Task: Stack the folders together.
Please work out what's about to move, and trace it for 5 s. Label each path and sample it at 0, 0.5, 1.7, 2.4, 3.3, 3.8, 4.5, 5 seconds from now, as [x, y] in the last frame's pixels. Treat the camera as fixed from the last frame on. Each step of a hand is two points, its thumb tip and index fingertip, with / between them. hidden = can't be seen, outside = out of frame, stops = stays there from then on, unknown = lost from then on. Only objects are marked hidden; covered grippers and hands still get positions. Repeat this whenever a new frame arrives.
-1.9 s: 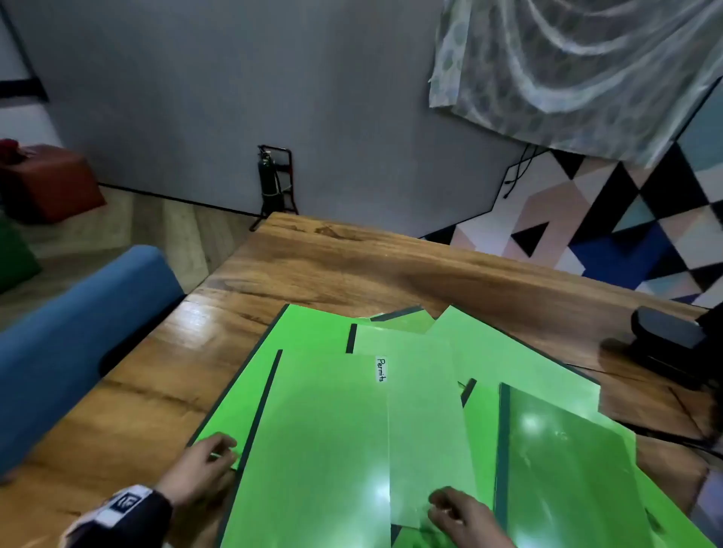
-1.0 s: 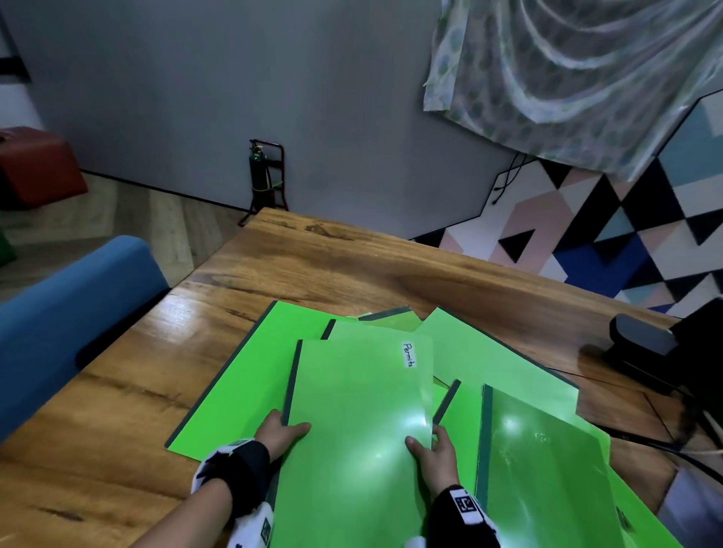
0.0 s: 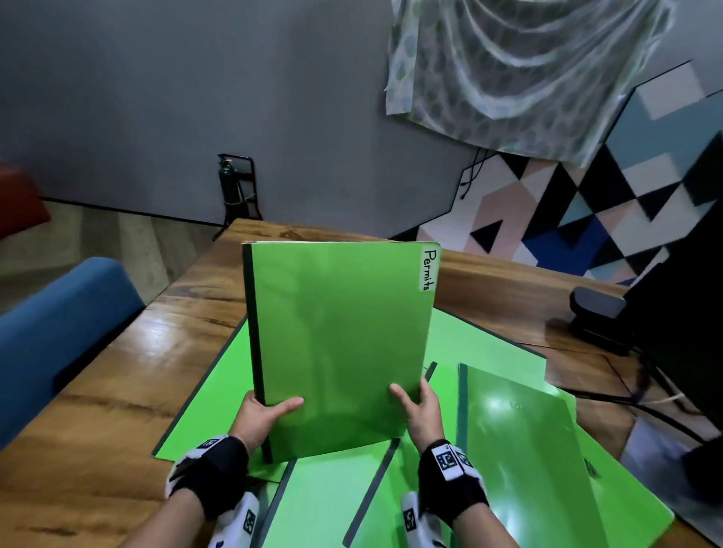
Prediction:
green folder labelled Permits: [339, 345] [301, 340] [297, 342] [290, 356] hidden hidden hidden hidden
glossy dark green folder with teal spine: [525, 463] [520, 483] [442, 472] [516, 389] [392, 399] [349, 393] [236, 352] [259, 339]
plain green folder with grey spine: [395, 497] [395, 497] outside outside hidden hidden hidden hidden
pale green folder with black spine: [486, 348] [486, 348] [486, 348] [486, 348] [486, 348] [486, 348] [467, 355] [464, 347]
left hand: [314, 398]/[286, 389] [282, 380]/[249, 382] [286, 393]/[249, 393] [277, 393]/[243, 405] [343, 378]/[321, 349] [319, 393]/[295, 386] [207, 364]/[188, 365] [219, 357]/[205, 354]
right hand: [386, 377]/[409, 369] [528, 492]/[589, 502] [465, 510]/[536, 519] [562, 419]/[585, 417] [446, 369]/[459, 350] [410, 397]/[419, 388] [487, 409]/[514, 413] [497, 400]/[521, 418]

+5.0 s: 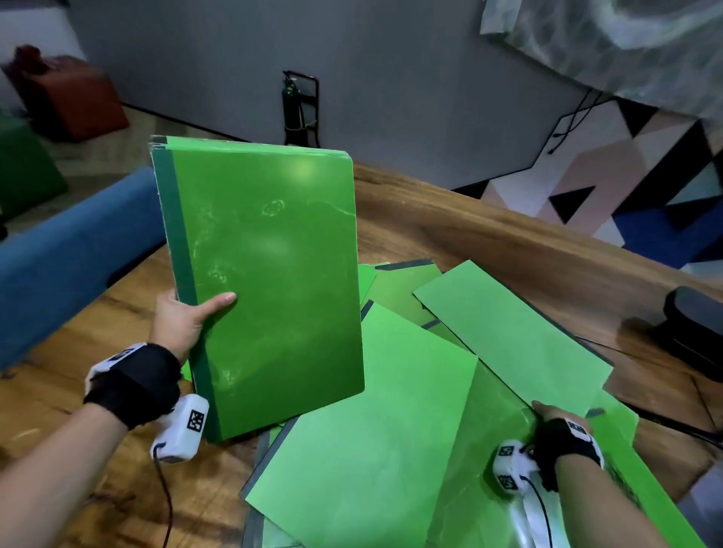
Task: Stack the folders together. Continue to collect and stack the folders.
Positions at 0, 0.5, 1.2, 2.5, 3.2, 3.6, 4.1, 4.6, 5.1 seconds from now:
glossy dark green folder with teal spine: [271, 285] [221, 296] [148, 285] hidden hidden hidden hidden hidden hidden
pale green folder with black spine: [514, 337] [459, 337] [389, 422] hidden hidden [485, 360] [505, 347] [513, 346] [517, 357]
large pale green folder with grey spine: [367, 435] [367, 435] [367, 435] [327, 443] hidden hidden hidden hidden hidden
bright green folder with black spine: [366, 280] [366, 280] [366, 280] [366, 280] [366, 280] [273, 334] [303, 326] [300, 330] [275, 265]
left hand: [232, 293]/[217, 289] [186, 304]/[172, 300] [104, 293]/[90, 279] [253, 273]/[250, 293] [337, 292]/[323, 269] [258, 350]/[242, 328] [268, 368]/[235, 355] [276, 356]/[252, 364] [244, 297]/[240, 291]
right hand: [537, 398]/[561, 422] [534, 395]/[550, 393] [526, 410]/[545, 400] [429, 295]/[452, 273] [484, 339]/[477, 317] [597, 315]/[603, 324] [617, 362]/[647, 385] [624, 371]/[654, 400] [625, 369]/[653, 392]

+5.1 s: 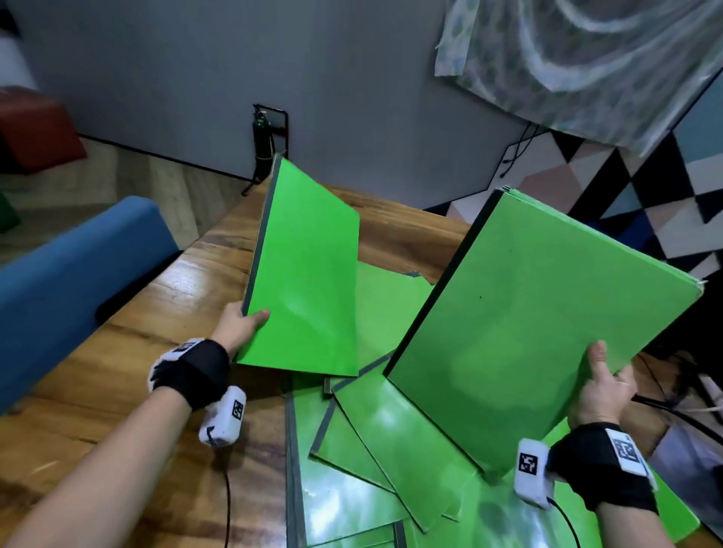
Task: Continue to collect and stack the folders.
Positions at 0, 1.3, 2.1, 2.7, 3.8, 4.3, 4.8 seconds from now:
bright green folder with black spine: [305, 277] [463, 278] [441, 349] [440, 361] [448, 348] [450, 319] [461, 316]
short olive green folder: [386, 311] hidden hidden hidden hidden hidden [317, 276]
left hand: [268, 311]/[260, 306] [388, 332]/[351, 303] [361, 261]/[364, 272] [367, 299]/[384, 298] [386, 275]/[401, 274] [361, 248]/[378, 236] [238, 213]/[255, 237]
right hand: [600, 341]/[621, 360] [556, 317]/[543, 321] [521, 325]/[534, 319] [530, 323]/[529, 325] [543, 332]/[529, 319] [531, 300]/[531, 283] [547, 296]/[537, 274]

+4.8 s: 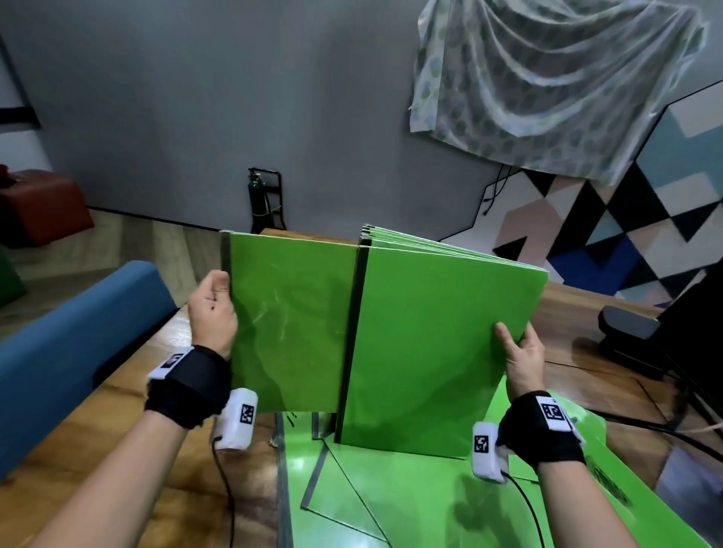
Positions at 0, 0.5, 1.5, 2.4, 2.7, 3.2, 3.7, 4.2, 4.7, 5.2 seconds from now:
bright green folder with black spine: [435, 350] [433, 338] [415, 305] [366, 277] [361, 275] [359, 272] [367, 274] [373, 274] [342, 278] [334, 273]
short olive green folder: [291, 322] [272, 333] [399, 390] [368, 366] [366, 362] [365, 364] [368, 371] hidden hidden hidden
green folder with black scribble: [633, 503] [633, 503] [633, 503] [616, 452] [604, 421] [700, 326] [657, 223] hidden hidden hidden
plain green folder: hidden hidden hidden [611, 487] [594, 456] [665, 438] [571, 347] [376, 374] [353, 373] [343, 369]
left hand: [222, 271]/[238, 291] [165, 286]/[193, 294] [373, 356]/[353, 346] [339, 339]/[325, 341] [339, 339]/[324, 341] [342, 335]/[311, 335] [353, 339]/[321, 346] [331, 348]/[320, 343] [318, 355]/[311, 346] [319, 351]/[282, 343]
right hand: [503, 325]/[500, 305] [496, 298]/[505, 299] [459, 374]/[477, 370] [581, 488]/[621, 518] [574, 468]/[588, 472] outside [664, 330]/[667, 309] [421, 343]/[435, 320] [396, 374]/[429, 346] [500, 468]/[526, 481]

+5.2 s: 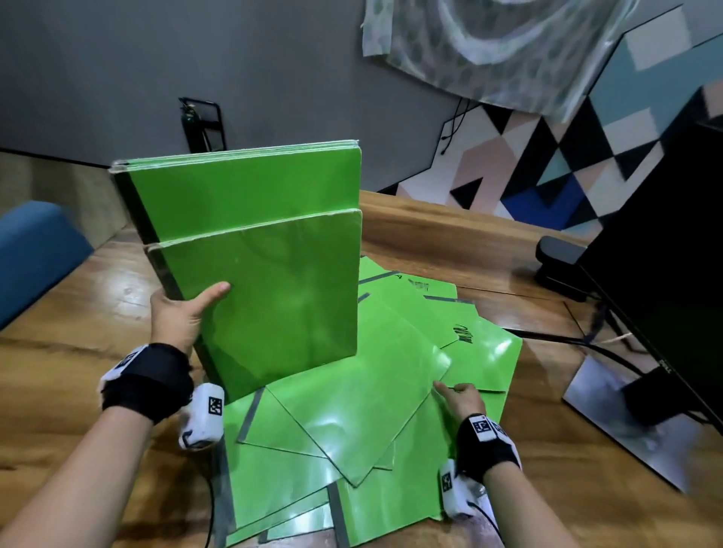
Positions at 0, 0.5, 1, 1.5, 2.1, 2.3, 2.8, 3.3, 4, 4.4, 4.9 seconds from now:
bright green folder with black spine: [246, 194] [253, 196] [191, 184] [193, 193] [216, 202] [179, 211] [234, 207] [227, 211] [222, 203] [220, 205] [206, 204]
plain green folder: [265, 299] [269, 303] [239, 300] [239, 316] [246, 323] [212, 337] hidden hidden hidden hidden hidden
green folder with grey spine: [361, 395] [361, 387] [390, 385] [485, 347] [439, 312] [347, 305] [262, 334] [256, 326] [244, 310] [248, 302] [240, 311]
worn green folder: [407, 307] [411, 302] [427, 262] [429, 221] [432, 155] [350, 172] [250, 240] hidden hidden hidden hidden
green folder with grey spine: hidden hidden [322, 384] [322, 384] [322, 384] [322, 384] [322, 384] [322, 384] [322, 384] [355, 312] [362, 308]
green folder with grey spine: [277, 429] [277, 429] [277, 429] [277, 429] [277, 429] [277, 429] [277, 429] [277, 429] [277, 429] [359, 388] [363, 401]
left hand: [229, 279]/[196, 277] [233, 278]/[206, 278] [189, 286]/[170, 290] [189, 291]/[147, 290] [207, 295]/[176, 310] [207, 290]/[162, 304] [219, 327]/[187, 311] [187, 284]/[158, 265] [190, 281]/[174, 278] [185, 275]/[153, 277] [178, 287]/[159, 304]
right hand: [432, 386]/[457, 395] [405, 372]/[430, 388] [446, 338]/[464, 334] [546, 280]/[548, 285] [521, 250]/[517, 248] [432, 255]/[429, 255] [309, 275]/[325, 255] [297, 266]/[345, 234] [396, 340]/[426, 352] [375, 328]/[402, 328] [391, 327]/[411, 306]

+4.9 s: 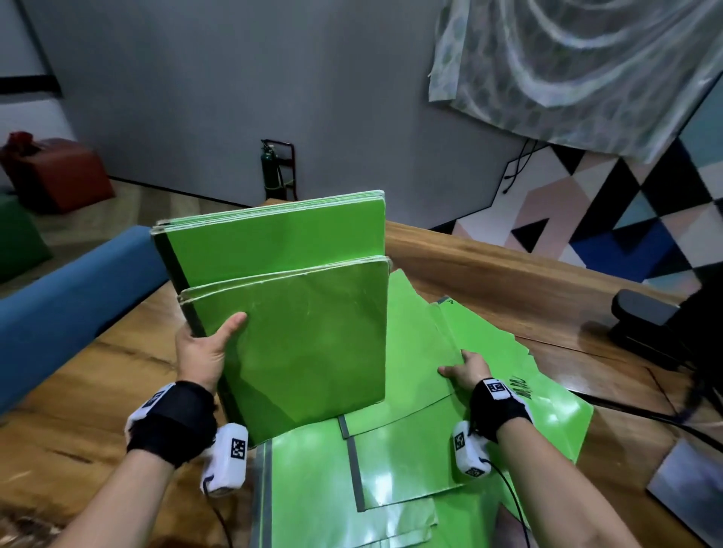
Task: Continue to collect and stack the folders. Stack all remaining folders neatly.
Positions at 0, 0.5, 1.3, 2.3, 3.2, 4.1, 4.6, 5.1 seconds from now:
bright green folder with black spine: [277, 243] [290, 234] [307, 228] [319, 247] [320, 240] [315, 232] [296, 243] [329, 244]
green folder with grey spine: [412, 356] [512, 264] [318, 344] [326, 351] [328, 332] [320, 357] hidden hidden
green folder with grey spine: [407, 458] [511, 444] [303, 483] hidden hidden hidden hidden hidden
green folder marked A: [480, 333] [480, 333] [480, 333] [480, 333] [448, 321] [581, 234] [319, 346] [319, 375]
green folder with black handwriting: [529, 390] [529, 390] [529, 390] [529, 390] [505, 363] outside [440, 303] hidden
left hand: [243, 316]/[227, 332] [261, 307]/[229, 294] [267, 337]/[246, 313] [282, 313]/[265, 313] [279, 307]/[269, 312] [282, 304]/[258, 312] [288, 349]/[265, 322] [276, 328]/[253, 310]
right hand: [441, 374]/[463, 354] [557, 306]/[567, 294] [359, 335]/[388, 302] [476, 387]/[505, 403] [467, 377]/[508, 393] [624, 345]/[658, 366] [402, 356]/[421, 317] [377, 348]/[401, 315]

